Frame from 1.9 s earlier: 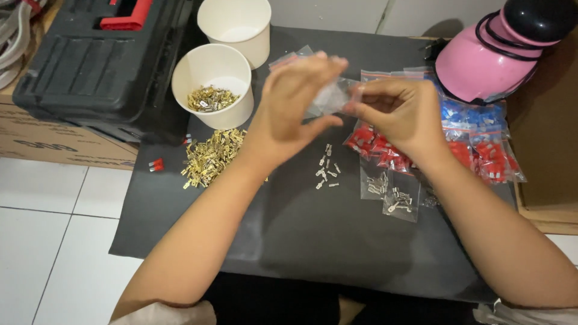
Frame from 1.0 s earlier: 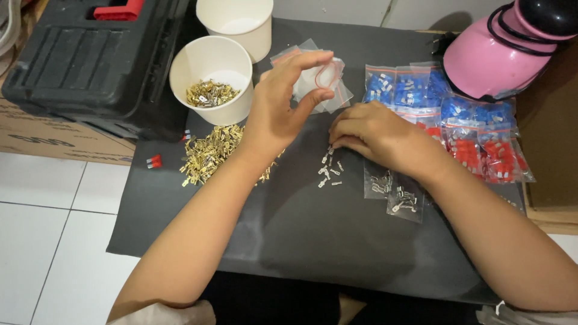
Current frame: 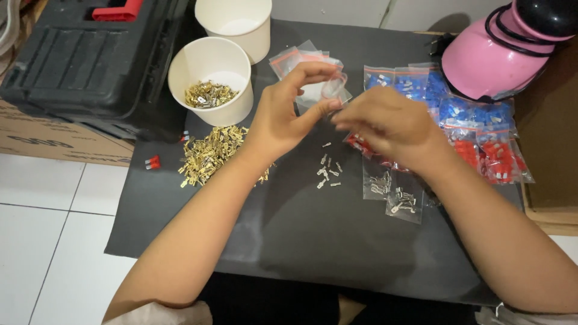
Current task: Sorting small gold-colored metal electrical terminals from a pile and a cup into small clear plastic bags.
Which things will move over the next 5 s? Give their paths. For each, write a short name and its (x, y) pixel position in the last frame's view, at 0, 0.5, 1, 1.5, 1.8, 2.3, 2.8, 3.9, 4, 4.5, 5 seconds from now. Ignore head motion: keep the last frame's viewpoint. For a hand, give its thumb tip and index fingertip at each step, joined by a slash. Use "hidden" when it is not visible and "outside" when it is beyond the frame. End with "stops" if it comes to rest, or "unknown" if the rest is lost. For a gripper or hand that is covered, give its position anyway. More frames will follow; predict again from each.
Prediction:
small clear zip bag: (331, 88) (331, 91) (336, 105) (333, 99) (330, 87) (329, 90) (332, 94) stops
silver metal terminal: (327, 144) (323, 145) (351, 93) hidden hidden hidden hidden hidden hidden hidden hidden
silver metal terminal: (324, 160) (324, 160) (324, 160) (324, 160) (324, 160) (323, 159) (347, 93) hidden hidden hidden hidden
silver metal terminal: (329, 162) (329, 162) (329, 162) (329, 162) (329, 162) (329, 162) (329, 162) (329, 163) (329, 163) (352, 86) hidden
left hand: (338, 103)/(335, 75) (341, 101)/(334, 68) (354, 122)/(351, 80) (349, 118)/(348, 80) (338, 99)/(333, 62) (338, 99)/(331, 63) (342, 104)/(333, 69) (340, 99)/(338, 71) (340, 99)/(338, 70) (348, 116)/(347, 78) (344, 107)/(342, 75)
right hand: (344, 126)/(337, 123) (325, 147)/(328, 142) (355, 92)/(357, 90) (361, 90)/(356, 88) (342, 107)/(337, 104) (328, 149)/(326, 154) (359, 92)/(353, 90) (328, 167)/(334, 163) (328, 166)/(331, 165) (354, 91)/(358, 85) (336, 143)/(331, 145)

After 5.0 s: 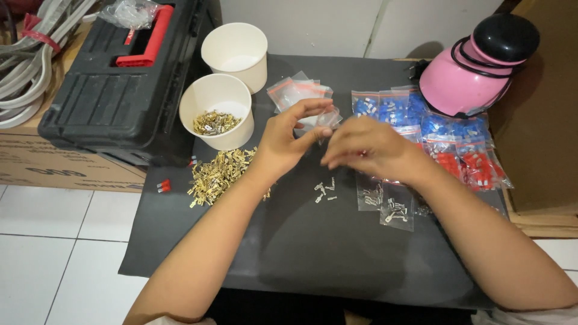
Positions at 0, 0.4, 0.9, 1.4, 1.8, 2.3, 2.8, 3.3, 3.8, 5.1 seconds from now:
silver metal terminal: (332, 182) (331, 182) (340, 111) hidden hidden hidden hidden hidden hidden hidden
silver metal terminal: (330, 188) (330, 188) (330, 188) (330, 188) (328, 189) (327, 189) (324, 163) (335, 124) hidden hidden
silver metal terminal: (318, 187) (318, 187) (318, 187) (318, 187) (318, 187) (318, 187) (318, 187) (318, 187) (318, 187) (339, 116)
left hand: (334, 130)/(331, 103) (334, 129)/(331, 102) (339, 134)/(335, 104) (339, 136)/(337, 107) (336, 130)/(334, 103) (334, 129)/(334, 102) (337, 132)/(335, 104) (343, 145)/(343, 113) (337, 134)/(335, 106) (338, 136)/(334, 103)
right hand: (330, 162)/(325, 164) (333, 183)/(334, 183) (347, 113)/(345, 111) (347, 112)/(342, 113) (328, 187)/(331, 185) (328, 195)/(335, 192) (329, 165)/(330, 161) (339, 127)/(339, 119) (337, 141)/(332, 136) (347, 122)/(346, 115)

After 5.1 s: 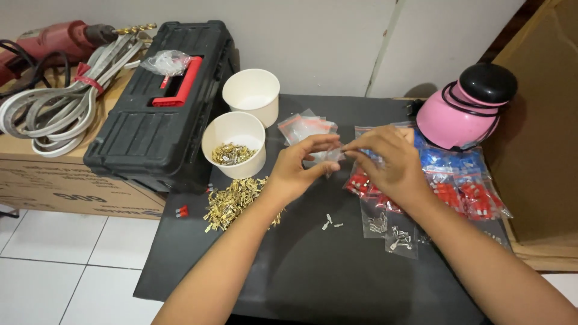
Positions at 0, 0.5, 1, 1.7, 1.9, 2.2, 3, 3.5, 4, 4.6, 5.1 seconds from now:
silver metal terminal: (329, 218) (329, 218) (329, 218) (329, 220) (327, 218) (327, 212) (343, 148) hidden hidden hidden hidden
silver metal terminal: (325, 226) (325, 226) (325, 226) (325, 226) (325, 226) (325, 226) (325, 226) (331, 212) (357, 156) hidden hidden
left hand: (342, 166)/(338, 138) (341, 166)/(341, 142) (339, 161)/(339, 138) (339, 158)/(337, 136) (338, 157)/(335, 135) (337, 157)/(335, 136) (344, 168)/(342, 142) (338, 160)/(336, 137) (347, 173)/(346, 146) (344, 167)/(342, 141) (343, 162)/(339, 140)
right hand: (349, 154)/(348, 148) (343, 160)/(343, 157) (332, 215)/(327, 210) (331, 219)/(329, 217) (330, 218)/(327, 214) (330, 215)/(328, 211) (343, 151)/(344, 148) (326, 215)/(325, 212) (347, 159)/(349, 152) (345, 173)/(347, 168) (336, 238)/(334, 234)

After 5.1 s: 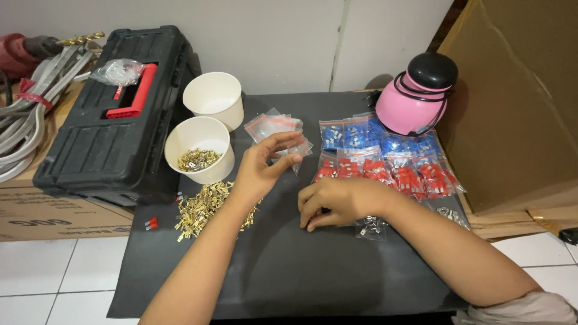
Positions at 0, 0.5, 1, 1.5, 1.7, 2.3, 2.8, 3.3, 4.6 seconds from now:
small clear zip bag: (298, 151) (298, 151) (300, 168) (299, 151) (301, 149) (304, 133) (298, 137) (298, 151) (303, 161)
silver metal terminal: (307, 227) (293, 191) (301, 157) hidden hidden hidden hidden hidden hidden
left hand: (306, 156)/(301, 135) (306, 159)/(303, 137) (315, 173)/(313, 151) (298, 150)/(301, 125) (296, 146)/(303, 124) (298, 148)/(296, 132) (303, 154)/(296, 144) (304, 148)/(300, 136) (298, 149)/(295, 152)
right hand: (307, 230)/(305, 226) (305, 190)/(300, 194) (308, 158)/(301, 151) (310, 151)/(323, 112) (301, 160)/(313, 115) (303, 155)/(311, 129) (305, 152)/(313, 133) (300, 169)/(304, 149) (311, 147)/(319, 147)

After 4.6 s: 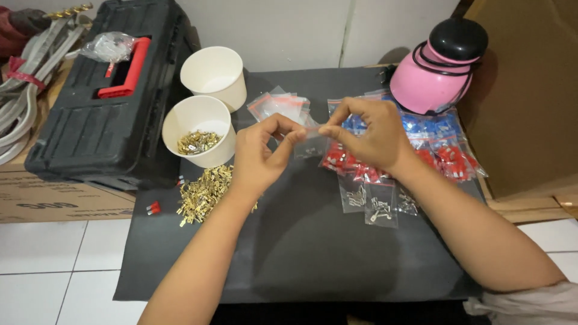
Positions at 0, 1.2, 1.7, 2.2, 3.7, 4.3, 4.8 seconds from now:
small clear zip bag: (310, 143) (389, 207) (381, 204) (384, 199) stops
left hand: (305, 130)/(301, 133) (349, 214)/(349, 206) (353, 213)/(354, 201) (355, 214)/(353, 198) (189, 200)/(185, 190) (195, 206)/(193, 202) (177, 198)/(175, 199)
right hand: (318, 128)/(328, 128) (398, 189)/(407, 170) (380, 212)/(380, 198) (442, 207)/(435, 201) (203, 199)/(193, 198) (212, 194)/(208, 193) (198, 198)/(201, 195)

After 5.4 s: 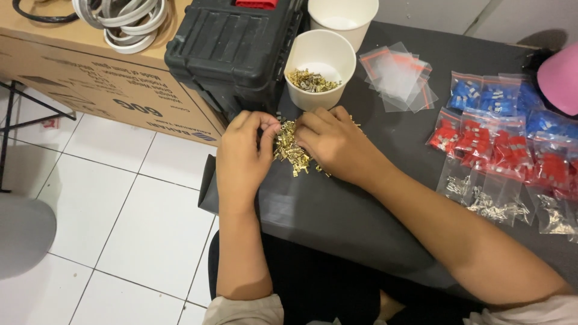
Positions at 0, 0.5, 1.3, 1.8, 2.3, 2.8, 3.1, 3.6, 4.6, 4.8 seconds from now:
left hand: (280, 126)/(275, 128) (287, 126)/(284, 128) (404, 145)/(397, 136) (390, 128)/(388, 128) (345, 132)/(341, 131) (348, 140)/(332, 134) (338, 131)/(330, 130) (328, 121)/(319, 128) (338, 131)/(333, 136) (344, 127)/(339, 133)
right hand: (295, 140)/(300, 137) (314, 130)/(314, 131) (417, 151)/(420, 147) (406, 126)/(407, 125) (365, 128)/(362, 121) (368, 123)/(360, 118) (363, 123)/(355, 115) (356, 126)/(351, 121) (385, 116)/(382, 113) (375, 124)/(370, 121)

